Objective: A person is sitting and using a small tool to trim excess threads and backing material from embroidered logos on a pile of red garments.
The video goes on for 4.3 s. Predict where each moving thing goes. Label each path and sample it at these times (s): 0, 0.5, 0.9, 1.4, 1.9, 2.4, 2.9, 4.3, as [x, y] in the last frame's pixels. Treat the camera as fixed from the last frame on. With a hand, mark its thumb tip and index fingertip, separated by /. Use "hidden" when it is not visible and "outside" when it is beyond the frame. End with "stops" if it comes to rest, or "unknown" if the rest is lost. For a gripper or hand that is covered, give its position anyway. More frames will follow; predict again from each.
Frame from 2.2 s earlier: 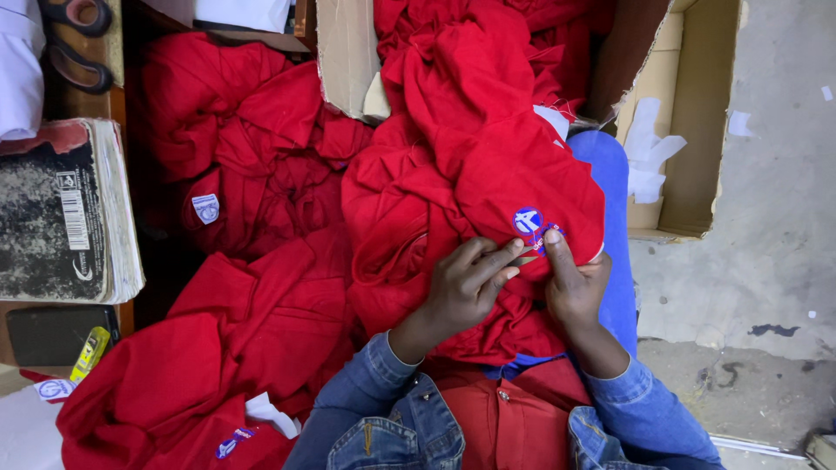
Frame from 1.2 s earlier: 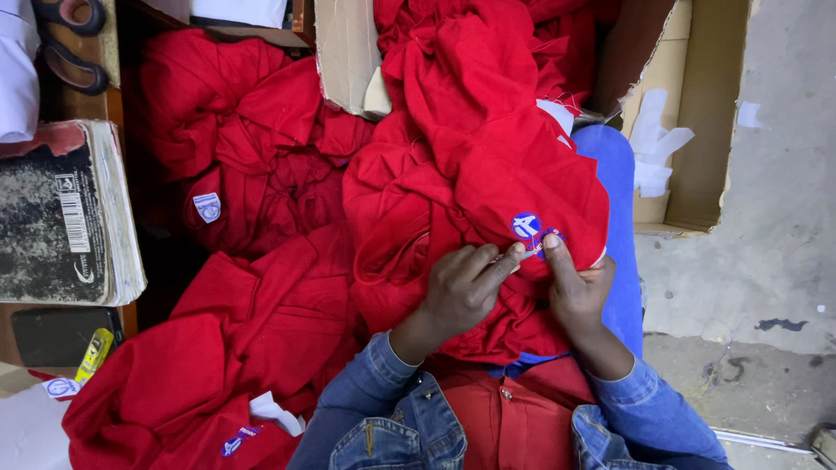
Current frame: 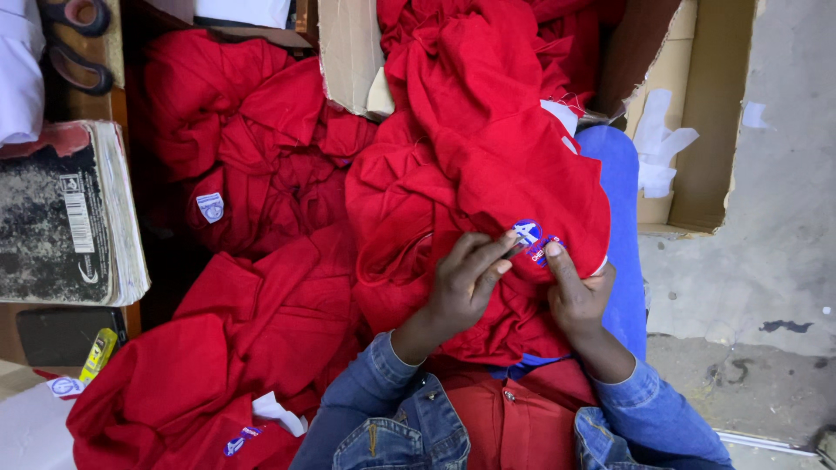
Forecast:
left hand: [505, 261]/[517, 235] [512, 261]/[521, 244] [517, 263]/[523, 241] [517, 271]/[526, 250] [515, 269]/[523, 250] [517, 268]/[525, 253] [514, 266]/[522, 245] [512, 259]/[519, 241]

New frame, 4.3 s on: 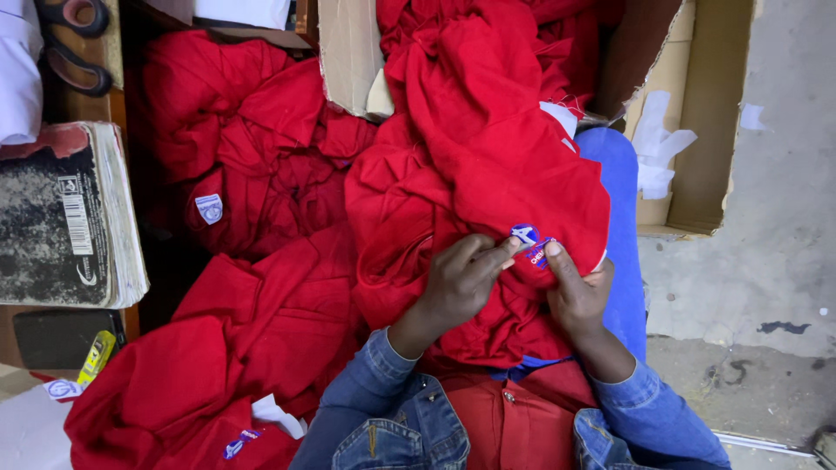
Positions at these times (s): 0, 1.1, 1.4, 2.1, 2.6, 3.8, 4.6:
small metal thread snips: [519, 252] [534, 248] [547, 257] [550, 269] [551, 275] [545, 280] [541, 280]
left hand: [512, 261]/[519, 243] [533, 269]/[537, 227] [553, 275]/[548, 243] [550, 280]/[551, 257] [547, 287]/[552, 264] [544, 293]/[551, 268] [544, 292]/[546, 266]
right hand: [556, 247]/[556, 239] [579, 238]/[579, 230] [576, 241]/[571, 232] [573, 242]/[596, 243] [578, 249]/[602, 256] [578, 254]/[599, 261] [574, 255]/[598, 262]

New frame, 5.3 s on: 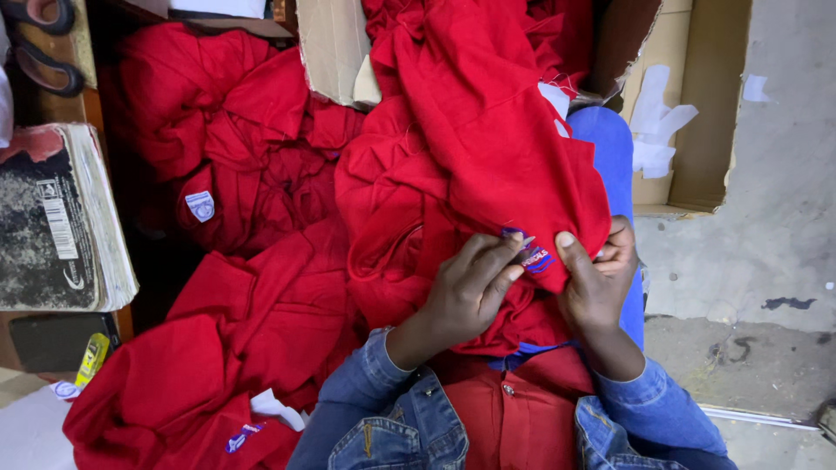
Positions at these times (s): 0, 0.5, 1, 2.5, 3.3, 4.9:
small metal thread snips: [515, 256] [534, 260] [527, 255] hidden [408, 208] [503, 142]
red polo shirt with embroidered logo: [496, 183] [498, 183] [499, 181] [502, 199] [471, 194] [471, 194]
left hand: [519, 270]/[525, 245] [529, 272]/[534, 251] [525, 268]/[526, 245] [415, 158]/[419, 160] [438, 199]/[458, 188] [491, 141]/[490, 143]
right hand: [566, 239]/[590, 244] [569, 244]/[595, 246] [567, 227]/[581, 206] [568, 340]/[572, 324] [505, 251]/[517, 198] outside

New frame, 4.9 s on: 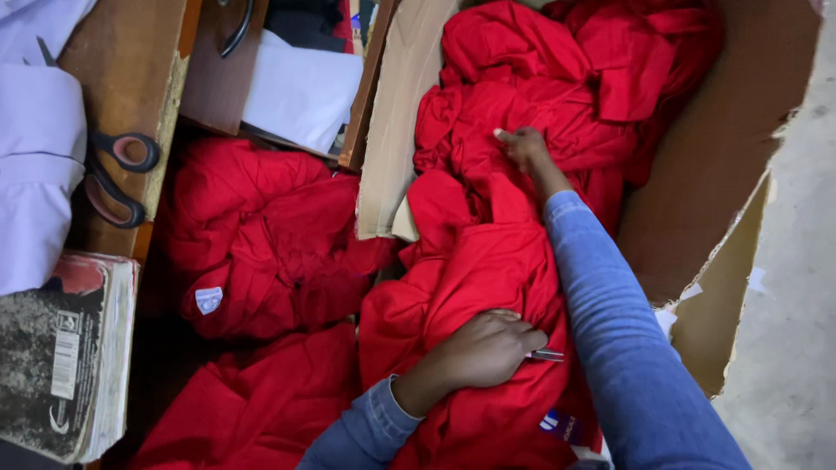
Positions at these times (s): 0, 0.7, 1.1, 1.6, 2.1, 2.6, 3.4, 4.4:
small metal thread snips: [543, 354] [403, 283] [427, 411] [364, 449] outside outside outside hidden
red polo shirt with logo and white backing: [529, 137] [562, 171] [507, 407] outside [479, 458] outside outside outside
left hand: [532, 350]/[529, 349] [408, 264]/[425, 255] [476, 449]/[461, 426] outside outside/[339, 445] outside outside outside
right hand: [496, 133]/[512, 135] [544, 294]/[573, 222] outside outside/[551, 455] outside outside outside outside/[552, 417]

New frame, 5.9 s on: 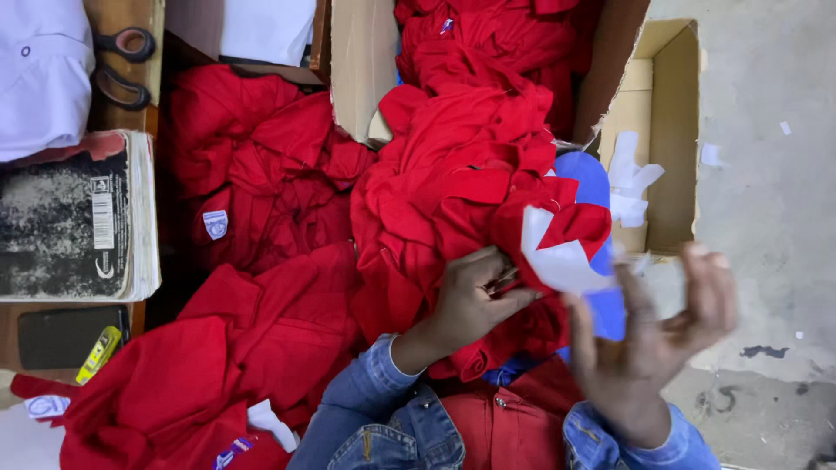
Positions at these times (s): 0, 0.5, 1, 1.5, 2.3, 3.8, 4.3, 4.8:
small metal thread snips: [503, 279] [490, 272] hidden hidden [473, 272] [503, 270] stops
left hand: [534, 285]/[493, 292] [530, 266]/[498, 278] [475, 302]/[472, 292] [511, 332]/[514, 320] [496, 265]/[486, 229] [496, 281]/[503, 261] [498, 281]/[499, 257] [497, 279]/[498, 255]
right hand: [577, 296]/[619, 270] [549, 279]/[573, 245] [530, 260]/[527, 232] [555, 246]/[529, 232] [511, 262]/[524, 227] [525, 252]/[538, 239] [527, 257]/[535, 249] [526, 253]/[530, 247]

